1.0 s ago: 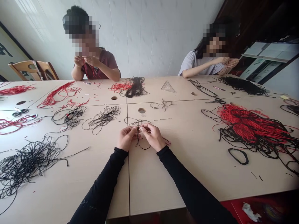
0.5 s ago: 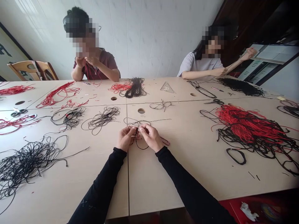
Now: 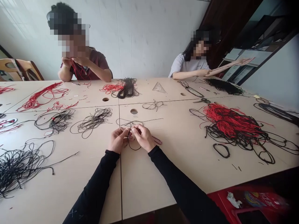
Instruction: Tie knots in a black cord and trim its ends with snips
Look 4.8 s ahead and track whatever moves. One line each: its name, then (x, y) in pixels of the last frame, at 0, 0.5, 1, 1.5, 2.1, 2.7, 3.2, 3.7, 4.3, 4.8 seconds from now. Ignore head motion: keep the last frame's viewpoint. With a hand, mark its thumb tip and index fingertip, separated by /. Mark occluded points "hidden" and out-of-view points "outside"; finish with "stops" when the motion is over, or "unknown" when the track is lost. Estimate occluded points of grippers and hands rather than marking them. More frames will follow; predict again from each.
left hand: (130, 128)/(129, 132) (129, 126)/(129, 130) (129, 127)/(128, 132) (128, 127)/(127, 132) (131, 129)/(129, 132) (133, 132)/(131, 138) (133, 133)/(131, 137) (135, 130)/(132, 132) (133, 128)/(131, 131) (130, 127)/(129, 131)

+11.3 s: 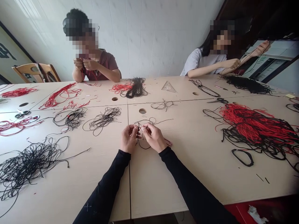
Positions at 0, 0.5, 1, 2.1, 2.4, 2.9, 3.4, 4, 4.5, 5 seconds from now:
left hand: (139, 126)/(138, 128) (139, 126)/(138, 129) (138, 125)/(137, 128) (138, 126)/(136, 129) (139, 126)/(136, 130) (140, 126)/(140, 129) (146, 129)/(143, 133) (139, 127)/(137, 130) (141, 127)/(141, 131) (144, 130)/(142, 133)

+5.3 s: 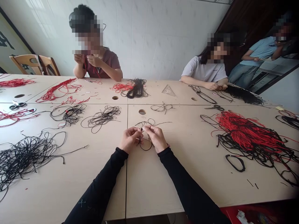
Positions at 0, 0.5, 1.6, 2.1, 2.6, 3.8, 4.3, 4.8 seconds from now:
knotted black cord: (142, 135) (142, 135) (141, 135) (140, 135) (133, 133) (134, 132) (138, 132) (138, 133)
pink thread snips: (168, 146) (168, 146) (168, 146) (168, 146) (168, 146) (146, 129) (141, 132) (142, 133)
left hand: (144, 129)/(141, 132) (143, 130)/(140, 132) (140, 127)/(138, 130) (140, 126)/(139, 130) (129, 122)/(127, 126) (132, 123)/(130, 125) (138, 125)/(136, 126) (140, 127)/(139, 127)
right hand: (143, 126)/(142, 131) (143, 127)/(142, 132) (142, 127)/(142, 132) (143, 128)/(141, 132) (159, 123)/(159, 120) (146, 124)/(140, 132) (141, 126)/(139, 135) (141, 125)/(140, 135)

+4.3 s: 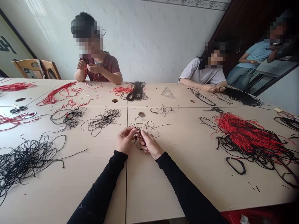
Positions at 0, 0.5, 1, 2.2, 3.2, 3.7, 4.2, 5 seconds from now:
knotted black cord: (137, 135) (138, 136) (138, 136) (124, 133) (141, 135) (138, 137) (136, 138) (134, 139)
pink thread snips: (141, 135) (142, 136) (141, 136) (140, 148) (143, 152) stops
left hand: (137, 128)/(136, 129) (140, 130)/(138, 130) (140, 130)/(138, 130) (118, 125)/(116, 122) (144, 136)/(142, 141) (139, 131)/(139, 136) (137, 130)/(137, 134) (136, 131)/(135, 134)
right hand: (141, 129)/(139, 138) (141, 128)/(140, 137) (141, 129)/(141, 138) (134, 147)/(139, 149) (144, 131)/(146, 135) (142, 131)/(142, 134) (135, 137)/(136, 141) (137, 140)/(139, 145)

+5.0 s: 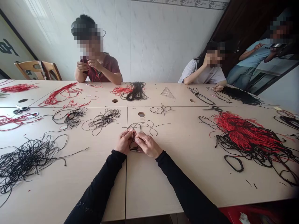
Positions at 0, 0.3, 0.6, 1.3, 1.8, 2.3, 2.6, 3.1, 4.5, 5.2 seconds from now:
knotted black cord: (133, 138) (135, 136) (137, 136) (144, 130) (153, 119) (154, 100) (155, 105) (156, 110) hidden (160, 108)
left hand: (135, 130)/(134, 133) (135, 128)/(136, 130) (137, 129)/(138, 131) (124, 126)/(127, 124) (145, 139)/(148, 136) (144, 139)/(147, 138) (144, 137)/(146, 138) stops
right hand: (136, 139)/(138, 143) (137, 133)/(136, 132) (138, 133)/(136, 134) (155, 117)/(155, 121) (160, 105)/(160, 107) (158, 89)/(157, 88) unknown

